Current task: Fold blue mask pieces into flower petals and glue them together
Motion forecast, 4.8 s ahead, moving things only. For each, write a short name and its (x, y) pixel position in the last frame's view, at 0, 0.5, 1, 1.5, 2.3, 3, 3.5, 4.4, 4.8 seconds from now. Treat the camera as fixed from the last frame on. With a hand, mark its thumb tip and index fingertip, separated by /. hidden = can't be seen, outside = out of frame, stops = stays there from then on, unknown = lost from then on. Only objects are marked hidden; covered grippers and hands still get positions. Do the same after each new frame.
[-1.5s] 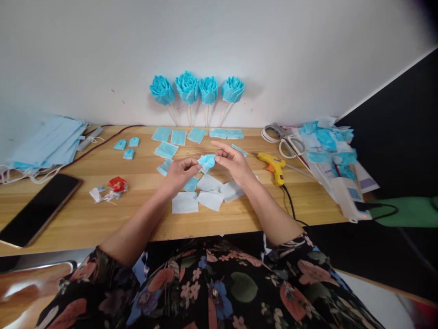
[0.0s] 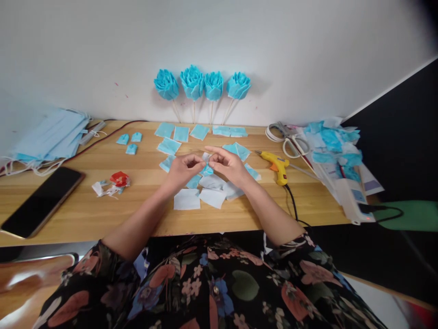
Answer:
folded blue mask petal: (207, 168) (211, 162) (212, 170) (211, 166) (209, 168) (211, 162) (212, 159) (208, 155) (205, 154)
right hand: (208, 163)/(203, 148) (214, 155)/(211, 141) (208, 162)/(205, 144) (216, 153)/(210, 141) (209, 162)/(203, 147) (221, 148)/(215, 134) (216, 152)/(214, 137) (212, 158)/(210, 139) (220, 150)/(213, 136)

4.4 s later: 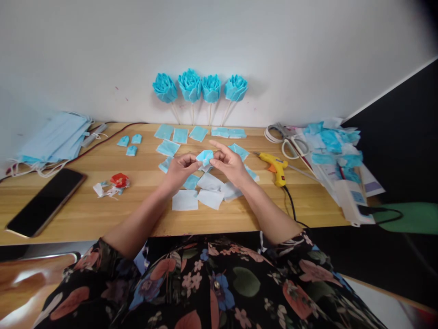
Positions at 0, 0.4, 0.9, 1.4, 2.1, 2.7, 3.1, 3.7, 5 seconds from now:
folded blue mask petal: (205, 156) (202, 155) (207, 162) (202, 153) (207, 156) (199, 155) (204, 158) (201, 160) (194, 157)
left hand: (204, 163)/(198, 166) (202, 162)/(196, 165) (206, 166)/(199, 170) (202, 160)/(198, 163) (200, 157)/(199, 162) (203, 161)/(198, 163) (205, 164)/(202, 165) (204, 164)/(197, 169) (195, 157)/(190, 160)
right hand: (209, 160)/(208, 141) (217, 151)/(211, 138) (212, 155)/(210, 141) (209, 159)/(206, 158) (208, 164)/(215, 167) (210, 161)/(208, 160) (209, 160)/(213, 163) (208, 161)/(210, 165) (219, 150)/(215, 142)

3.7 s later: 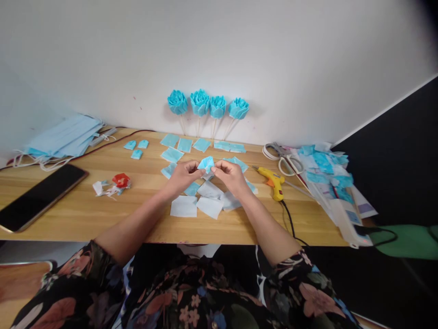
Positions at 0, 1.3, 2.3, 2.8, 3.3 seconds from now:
folded blue mask petal: (206, 164) (202, 156) (119, 155) stops
left hand: (207, 170)/(199, 175) (200, 162)/(193, 165) (116, 161)/(109, 163) (106, 155)/(99, 156) unknown
right hand: (211, 168)/(212, 173) (222, 159)/(218, 152) stops

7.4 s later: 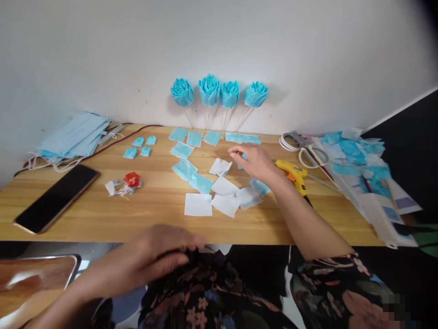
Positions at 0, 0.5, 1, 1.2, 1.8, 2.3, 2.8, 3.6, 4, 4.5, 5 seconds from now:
blue and white rectangular mask piece: (226, 204) (226, 204) (242, 192) (268, 166) (237, 153) (231, 153) (225, 161) (223, 159) (225, 160) stops
left hand: (184, 258)/(207, 243) (200, 198)/(207, 194) (202, 192)/(210, 182) (205, 179)/(211, 170) (233, 152)/(227, 159) (222, 150)/(218, 160) (218, 151)/(217, 155) (219, 150)/(214, 154) (222, 153)/(219, 156) stops
right hand: (232, 154)/(228, 157) (233, 188)/(232, 189) (238, 182)/(238, 187) (265, 154)/(256, 163) (248, 137)/(229, 140) (236, 151)/(234, 157) (230, 159)/(228, 164) (233, 156)/(232, 144) (236, 154)/(235, 154) (237, 152)/(238, 159) (242, 150)/(234, 156)

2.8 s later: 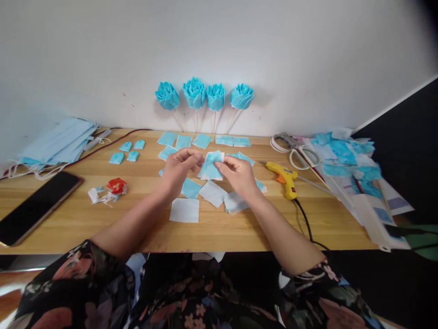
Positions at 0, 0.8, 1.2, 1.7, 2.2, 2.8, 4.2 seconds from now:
right hand: (215, 163)/(214, 168) (218, 160)/(218, 148) (220, 158)/(220, 157) (222, 156)/(224, 163) (227, 154)/(220, 160) (220, 159)/(222, 165) (225, 156)/(218, 153)

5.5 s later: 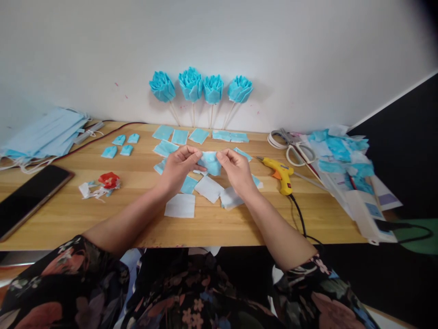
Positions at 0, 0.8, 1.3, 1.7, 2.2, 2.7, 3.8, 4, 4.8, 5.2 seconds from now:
blue and white rectangular mask piece: (210, 163) (210, 158) (212, 156) (215, 153) (210, 151) (209, 155) (204, 155) (204, 154) (200, 150) (205, 151)
left hand: (204, 152)/(201, 157) (198, 145)/(197, 152) (205, 155)/(200, 163) (200, 150)/(200, 157) (200, 145)/(212, 151) (208, 160)/(207, 151) (203, 156)/(202, 153) (206, 159)/(204, 152) (199, 152)/(197, 146) (202, 153)/(201, 149)
right hand: (217, 151)/(219, 163) (213, 156)/(216, 162) (217, 153)/(218, 158) (222, 151)/(221, 155) (213, 159)/(209, 158) (218, 152)/(219, 138) (212, 163)/(210, 167) (212, 163)/(209, 167) (216, 163)/(210, 153) (213, 161)/(211, 163)

